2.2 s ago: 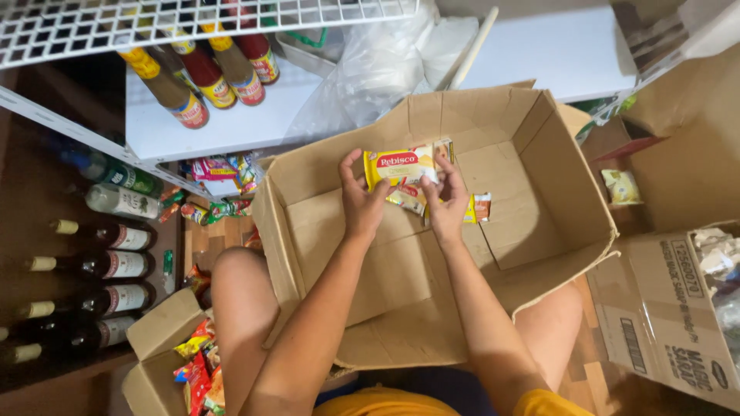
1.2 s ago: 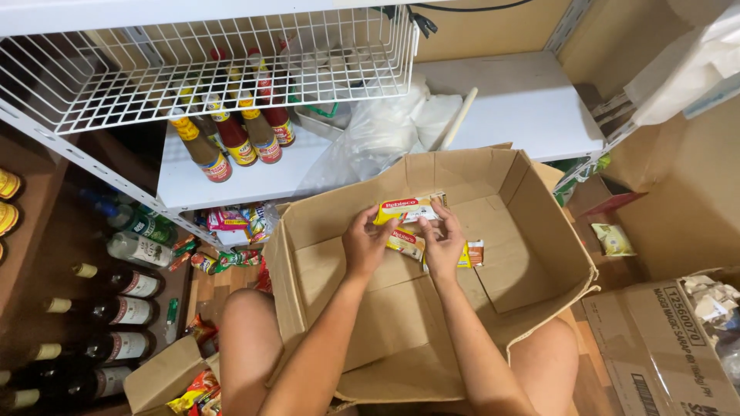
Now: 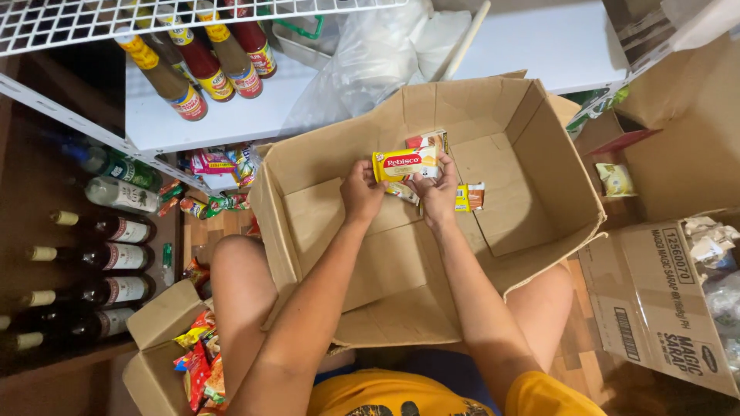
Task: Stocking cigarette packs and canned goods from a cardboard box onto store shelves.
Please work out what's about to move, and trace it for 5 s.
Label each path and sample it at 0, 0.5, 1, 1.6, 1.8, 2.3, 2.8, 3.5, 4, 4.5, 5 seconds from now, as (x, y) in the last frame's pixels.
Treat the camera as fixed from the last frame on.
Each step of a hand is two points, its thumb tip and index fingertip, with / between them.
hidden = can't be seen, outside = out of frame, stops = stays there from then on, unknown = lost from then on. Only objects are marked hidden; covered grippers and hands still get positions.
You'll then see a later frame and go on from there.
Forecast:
yellow and white Rebisco cracker pack: (406, 164) (407, 160) (413, 137) outside outside outside outside outside outside outside outside
left hand: (387, 181)/(374, 165) (383, 173)/(369, 157) (389, 159)/(366, 123) (427, 3)/outside outside outside outside outside outside outside outside
right hand: (416, 175)/(433, 152) (415, 172)/(436, 148) (426, 155)/(462, 117) (486, 12)/outside outside outside outside outside outside outside outside

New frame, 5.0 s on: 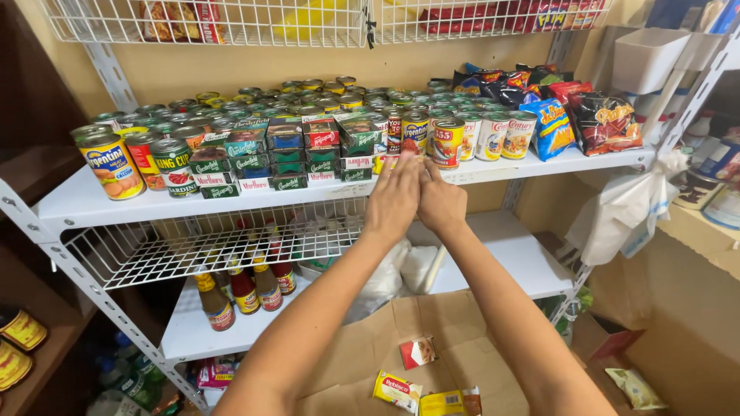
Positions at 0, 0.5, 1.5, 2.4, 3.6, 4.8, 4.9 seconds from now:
yellow and white Rebisco cracker pack: (391, 164) (406, 163) (407, 156) hidden hidden hidden hidden
yellow and white Rebisco cracker pack: (398, 392) (398, 392) (398, 392) (402, 399) (406, 376) (403, 382) (404, 385)
left hand: (406, 186)/(403, 159) (405, 192)/(407, 159) (411, 265)/(420, 232) outside (377, 354)/(380, 366) (404, 391)/(403, 369) (408, 372)/(403, 365)
right hand: (415, 182)/(418, 161) (411, 202)/(426, 166) (448, 232)/(452, 213) outside/(417, 387) (439, 364)/(425, 362) (418, 364)/(414, 349) (420, 368)/(414, 356)

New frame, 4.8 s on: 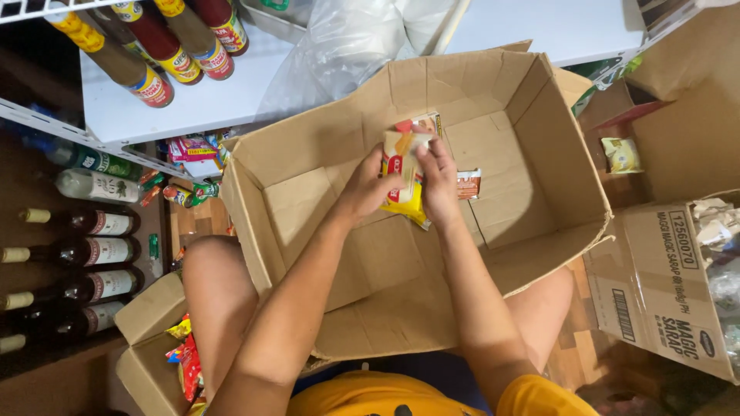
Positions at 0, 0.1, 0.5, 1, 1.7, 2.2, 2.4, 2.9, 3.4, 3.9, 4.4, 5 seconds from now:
yellow and white Rebisco cracker pack: (404, 171) (405, 175) (413, 181) (411, 177) (408, 172) (391, 161) (394, 153) (418, 145) (420, 169) (414, 171) (419, 174) (410, 141)
left hand: (402, 177)/(403, 151) (411, 158)/(404, 147) (404, 155)/(399, 165) (394, 147)/(396, 148) (400, 147)/(400, 152) (371, 132)/(367, 127) (362, 126)/(363, 114) (375, 143)/(379, 148) (416, 182)/(414, 159) (406, 155)/(408, 146) (414, 169)/(417, 154) (378, 138)/(379, 124)
right hand: (424, 147)/(421, 126) (425, 150)/(418, 135) (429, 150)/(417, 150) (429, 154)/(415, 138) (417, 161)/(410, 148) (394, 177)/(396, 161) (409, 165)/(413, 147) (469, 144)/(460, 141) (415, 160)/(414, 153) (427, 153)/(425, 152) (435, 153)/(432, 162) (436, 148)/(430, 139)

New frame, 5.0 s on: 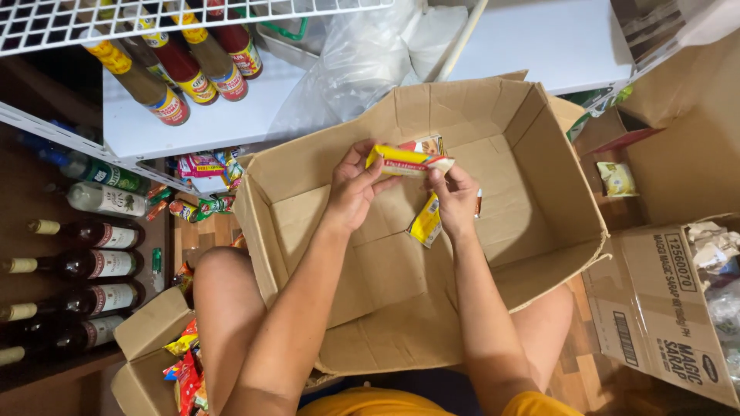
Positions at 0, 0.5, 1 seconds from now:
left hand: (378, 159)/(379, 146) (378, 157)/(383, 136) (373, 165)/(371, 164)
right hand: (433, 169)/(427, 160) (455, 165)/(441, 147) (454, 178)/(450, 171)

